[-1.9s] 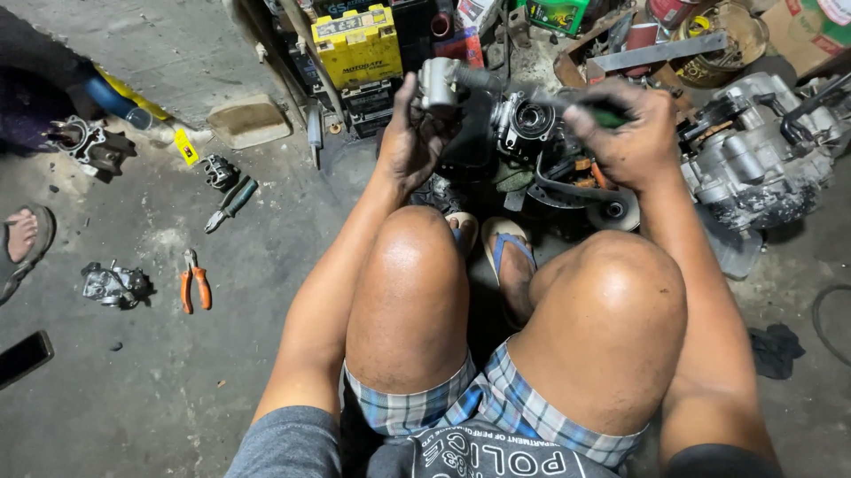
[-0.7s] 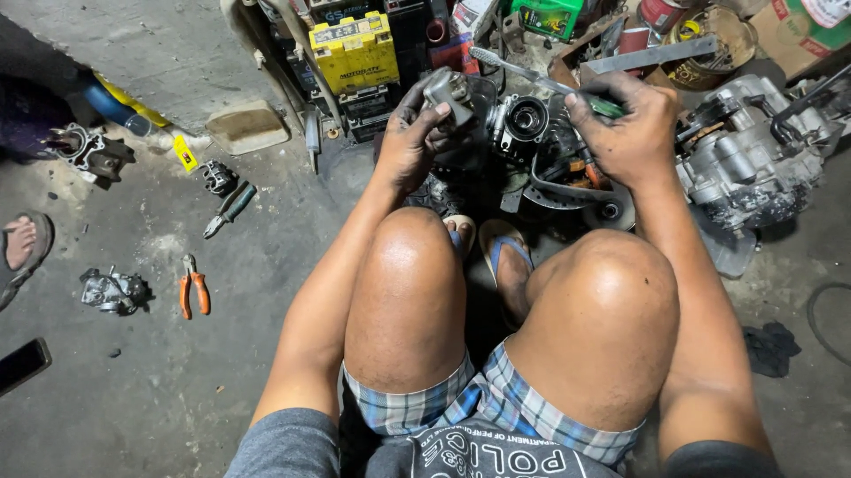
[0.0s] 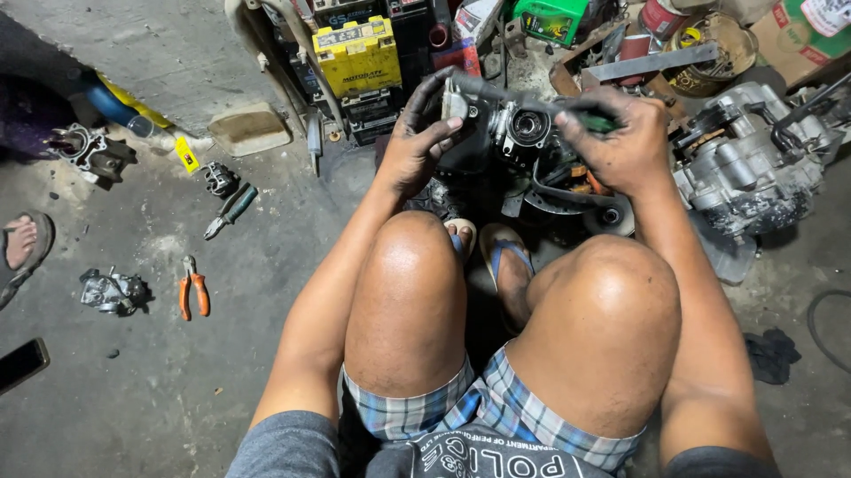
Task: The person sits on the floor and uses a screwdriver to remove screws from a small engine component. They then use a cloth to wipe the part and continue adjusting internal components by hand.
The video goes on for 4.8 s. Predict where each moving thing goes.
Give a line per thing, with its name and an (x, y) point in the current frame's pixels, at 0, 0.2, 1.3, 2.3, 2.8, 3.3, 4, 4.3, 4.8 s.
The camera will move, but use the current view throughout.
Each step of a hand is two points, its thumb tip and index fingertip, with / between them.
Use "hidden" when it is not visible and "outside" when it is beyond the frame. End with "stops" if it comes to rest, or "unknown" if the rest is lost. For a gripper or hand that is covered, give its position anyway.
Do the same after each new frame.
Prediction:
green-handled toothbrush: (541, 108) (543, 87) (541, 95) (542, 104) (546, 104) (531, 107) (527, 104) (534, 104) (540, 99)
left hand: (459, 121)/(447, 72) (454, 121)/(449, 72) (456, 125)/(434, 65) (427, 106)/(440, 70) (436, 116)/(434, 65) (438, 132)/(445, 78) (461, 125)/(447, 80) (462, 127)/(445, 78) (449, 117)/(437, 79)

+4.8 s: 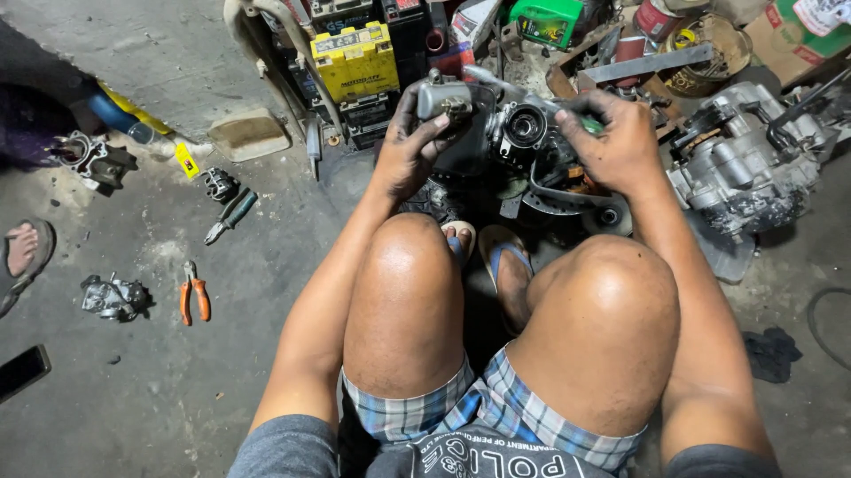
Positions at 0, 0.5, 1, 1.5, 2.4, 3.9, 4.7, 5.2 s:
silver carburetor float bowl: (444, 101) (439, 101) (439, 93) (434, 93) (446, 107) (436, 94) (439, 89) (422, 85)
green-handled toothbrush: (535, 101) (525, 112) (536, 93) (537, 101) (531, 102) (523, 117) (511, 153) (533, 86)
left hand: (445, 121)/(433, 83) (455, 125)/(434, 71) (441, 114)/(431, 82) (438, 115)/(425, 82) (450, 124)/(440, 84) (456, 114)/(420, 81) (415, 93)/(419, 79) (385, 89)/(424, 76)
right hand: (561, 114)/(562, 115) (555, 129)/(557, 117) (565, 115)/(565, 115) (560, 118)/(568, 118) (558, 117)/(560, 115) (535, 128)/(542, 112) (503, 168)/(512, 141) (562, 95)/(567, 100)

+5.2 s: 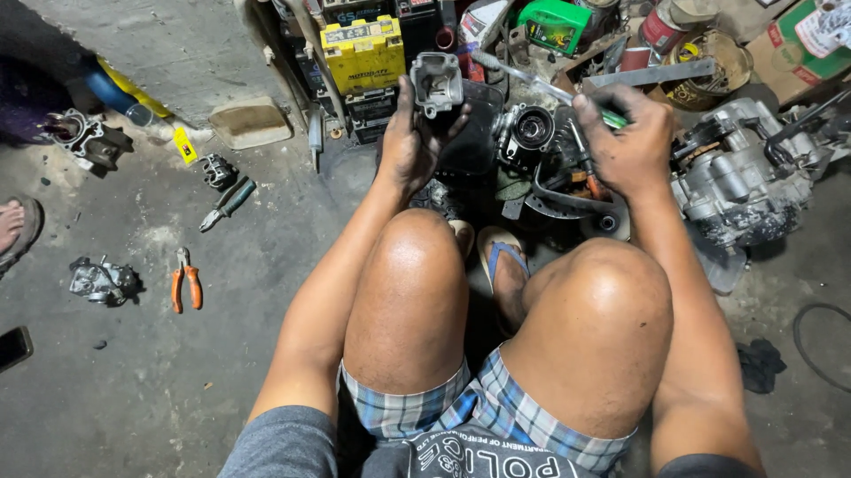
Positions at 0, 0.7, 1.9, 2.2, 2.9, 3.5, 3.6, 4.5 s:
silver carburetor float bowl: (436, 82) (451, 97) (464, 88) (468, 93) (470, 103) (470, 100) (471, 101) (463, 95)
green-handled toothbrush: (549, 90) (538, 110) (544, 131) (567, 97) (559, 105) (548, 113) (545, 124) (529, 129)
left hand: (401, 84)/(438, 74) (425, 80)/(458, 87) (472, 117)/(448, 63) (474, 120)/(450, 69) (478, 129)/(455, 74) (479, 129)/(454, 72) (480, 131)/(456, 71) (474, 129)/(447, 76)
right hand: (579, 100)/(582, 106) (567, 118)/(572, 117) (537, 134)/(543, 126) (600, 107)/(604, 110) (588, 111)/(596, 103) (578, 121)/(587, 116) (568, 135)/(577, 118) (558, 142)/(566, 138)

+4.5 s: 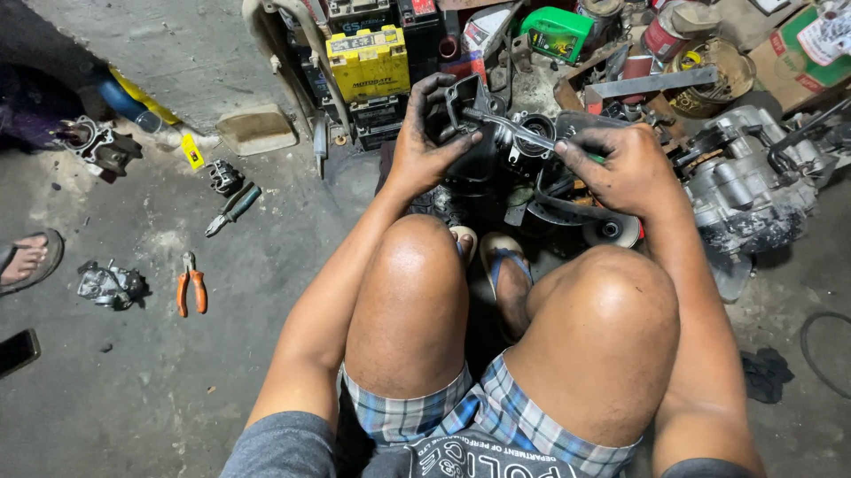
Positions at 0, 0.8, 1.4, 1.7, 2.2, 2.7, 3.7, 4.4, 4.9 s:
silver carburetor float bowl: (467, 104) (462, 101) (456, 101) (460, 103) (447, 103) (444, 101) (489, 70) (482, 78) (487, 86)
green-handled toothbrush: (532, 137) (532, 134) (523, 141) (525, 139) (519, 133) (515, 134) (554, 101) (552, 108) (557, 115)
left hand: (478, 137)/(450, 84) (459, 113)/(455, 80) (455, 118)/(450, 81) (446, 108)/(452, 82) (445, 106)/(445, 72) (444, 111)/(437, 76) (474, 64)/(476, 57) (473, 76)/(470, 67) (474, 74)/(480, 76)
right hand: (560, 149)/(569, 145) (553, 143)/(555, 130) (544, 155)/(548, 156) (541, 155)/(542, 141) (535, 150)/(536, 132) (528, 150)/(533, 130) (569, 124)/(570, 109) (566, 126)/(567, 113) (580, 138)/(578, 122)

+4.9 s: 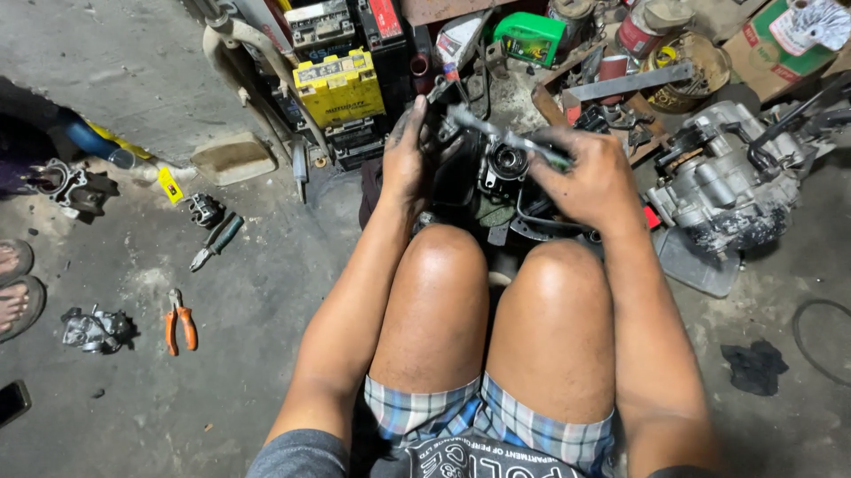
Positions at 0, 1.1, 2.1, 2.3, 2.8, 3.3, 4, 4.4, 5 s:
left hand: (424, 100)/(433, 99) (419, 104)/(421, 94) (412, 104)/(416, 90) (409, 104)/(412, 90) (406, 107)/(409, 92) (417, 103)/(423, 90) (422, 100)/(427, 86) (422, 103)/(420, 88) (409, 97)/(415, 84)

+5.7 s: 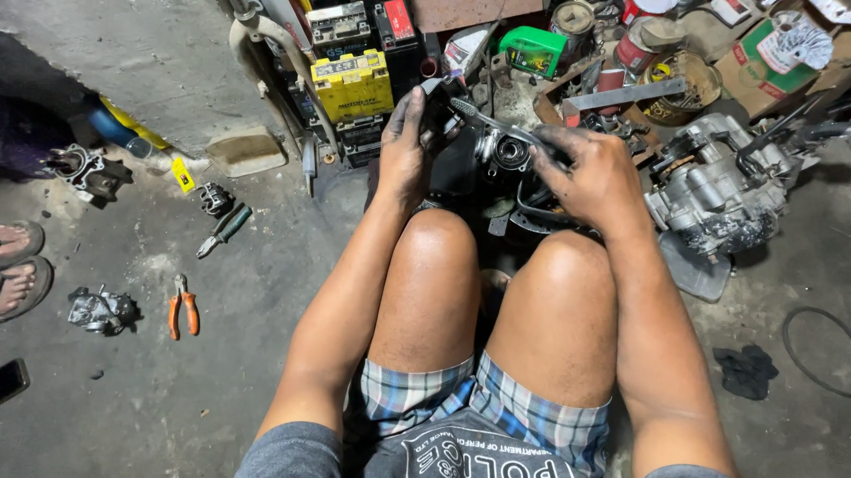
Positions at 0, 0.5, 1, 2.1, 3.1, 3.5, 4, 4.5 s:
silver carburetor float bowl: (443, 106) (437, 102) (453, 125) (450, 157) (450, 153) (454, 158) (451, 149) (441, 141)
left hand: (418, 94)/(430, 94) (409, 95)/(423, 89) (465, 136)/(442, 113) (443, 173)/(438, 133) (451, 162)/(438, 125) (438, 151)/(444, 134) (441, 145)/(427, 116) (439, 136)/(437, 131)
right hand: (533, 153)/(541, 132) (530, 161)/(536, 141) (547, 169)/(551, 160) (543, 161)/(551, 156) (540, 164)/(542, 157) (540, 162)/(544, 154) (544, 161)/(546, 153) (549, 154)/(547, 145)

